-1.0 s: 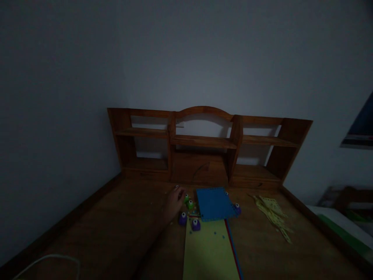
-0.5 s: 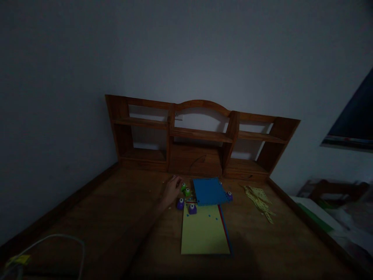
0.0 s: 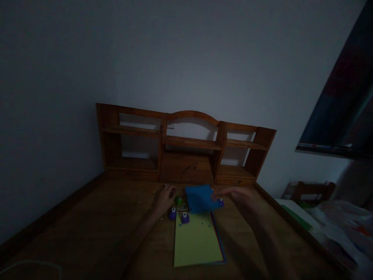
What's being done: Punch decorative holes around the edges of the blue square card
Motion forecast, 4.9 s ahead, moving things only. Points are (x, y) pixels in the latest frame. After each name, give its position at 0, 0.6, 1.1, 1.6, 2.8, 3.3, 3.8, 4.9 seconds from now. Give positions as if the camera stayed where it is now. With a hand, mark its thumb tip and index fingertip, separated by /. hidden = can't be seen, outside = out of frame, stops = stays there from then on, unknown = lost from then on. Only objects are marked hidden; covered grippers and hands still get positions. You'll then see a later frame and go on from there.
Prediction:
blue square card: (202, 198) (200, 198) (204, 193) (213, 180) (202, 188) stops
green craft punch: (177, 198) (177, 198) (177, 198) (177, 198) (175, 194) (171, 191) (169, 186) (178, 189)
left hand: (175, 191)/(177, 191) (176, 195)/(178, 191) (175, 195)/(176, 192) (177, 194)/(177, 193) (177, 194)/(175, 188) (175, 190)/(175, 186) (175, 182)/(176, 182) (178, 182)/(179, 189)
right hand: (218, 187)/(217, 182) (213, 193)/(213, 190) (216, 187)/(216, 183) (221, 186)/(219, 185) (212, 192)/(210, 189) stops

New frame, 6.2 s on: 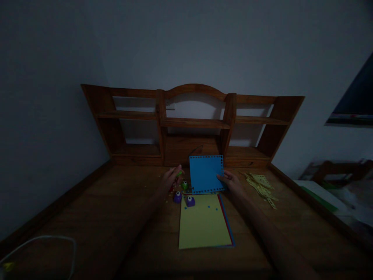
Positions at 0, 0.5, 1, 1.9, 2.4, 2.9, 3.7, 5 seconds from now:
right hand: (218, 176)/(216, 172) (218, 176)/(217, 173) (218, 176)/(217, 173) (218, 176)/(217, 173) (218, 176)/(217, 174) (218, 176)/(216, 174) (218, 176)/(216, 174) (214, 181)/(212, 179)

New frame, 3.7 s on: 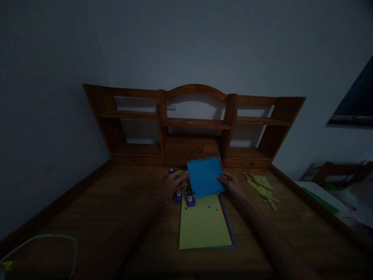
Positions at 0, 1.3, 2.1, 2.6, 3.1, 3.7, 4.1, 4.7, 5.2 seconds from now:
green craft punch: (181, 175) (181, 177) (182, 179) (184, 177) (185, 177) (185, 177) (185, 178) (185, 180) (186, 183)
right hand: (218, 177)/(217, 174) (214, 181)/(212, 179) (214, 182)/(212, 180) (215, 180)/(213, 178) (215, 180)/(213, 178) (215, 179)/(214, 177) (215, 179)/(214, 178) (215, 178)/(214, 176) (217, 176)/(215, 174)

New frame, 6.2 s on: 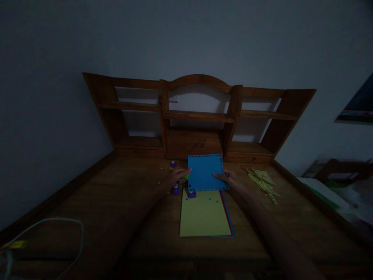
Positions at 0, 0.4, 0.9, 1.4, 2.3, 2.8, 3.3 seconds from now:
green craft punch: (186, 176) (188, 175) (188, 175) hidden hidden hidden (174, 162)
left hand: (192, 170)/(190, 175) (191, 171)/(190, 177) (192, 173)/(190, 179) (192, 175)/(189, 180) (193, 176)/(192, 180) (194, 177)/(192, 180) (182, 162)/(178, 162)

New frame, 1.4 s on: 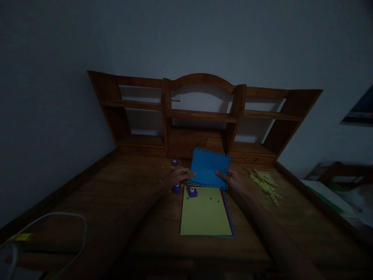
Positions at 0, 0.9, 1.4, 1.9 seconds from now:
left hand: (194, 174)/(191, 179) (195, 176)/(193, 179) (195, 176)/(193, 179) (184, 161)/(180, 161)

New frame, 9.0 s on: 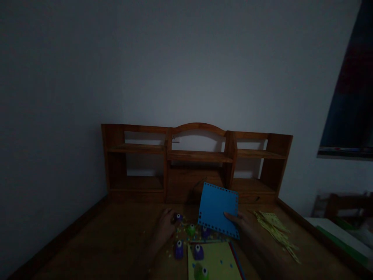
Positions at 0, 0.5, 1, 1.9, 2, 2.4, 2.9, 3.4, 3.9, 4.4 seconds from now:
blue square card: (219, 209) (225, 202) (212, 214) (215, 212) (215, 211) (214, 213) (212, 216) (210, 218) (210, 217) (211, 215)
purple craft punch: (178, 218) (179, 208) (191, 212) (187, 212) (186, 213) (184, 211) (184, 211) (185, 211) (187, 213) (187, 215)
left hand: (177, 219)/(178, 214) (180, 213)/(181, 205) (191, 214)/(191, 208) (187, 214)/(187, 207) (186, 213)/(187, 209) (186, 212)/(184, 207) (185, 212)/(185, 205) (184, 212)/(185, 207) (188, 215)/(187, 212) (190, 217)/(190, 212)
right hand: (226, 213)/(224, 213) (229, 207)/(225, 208) (221, 217)/(217, 220) (223, 215)/(221, 218) (223, 216)/(220, 218) (222, 217)/(219, 219) (220, 219)/(218, 221) (219, 222)/(216, 225) (219, 221)/(216, 223) (220, 219)/(219, 224)

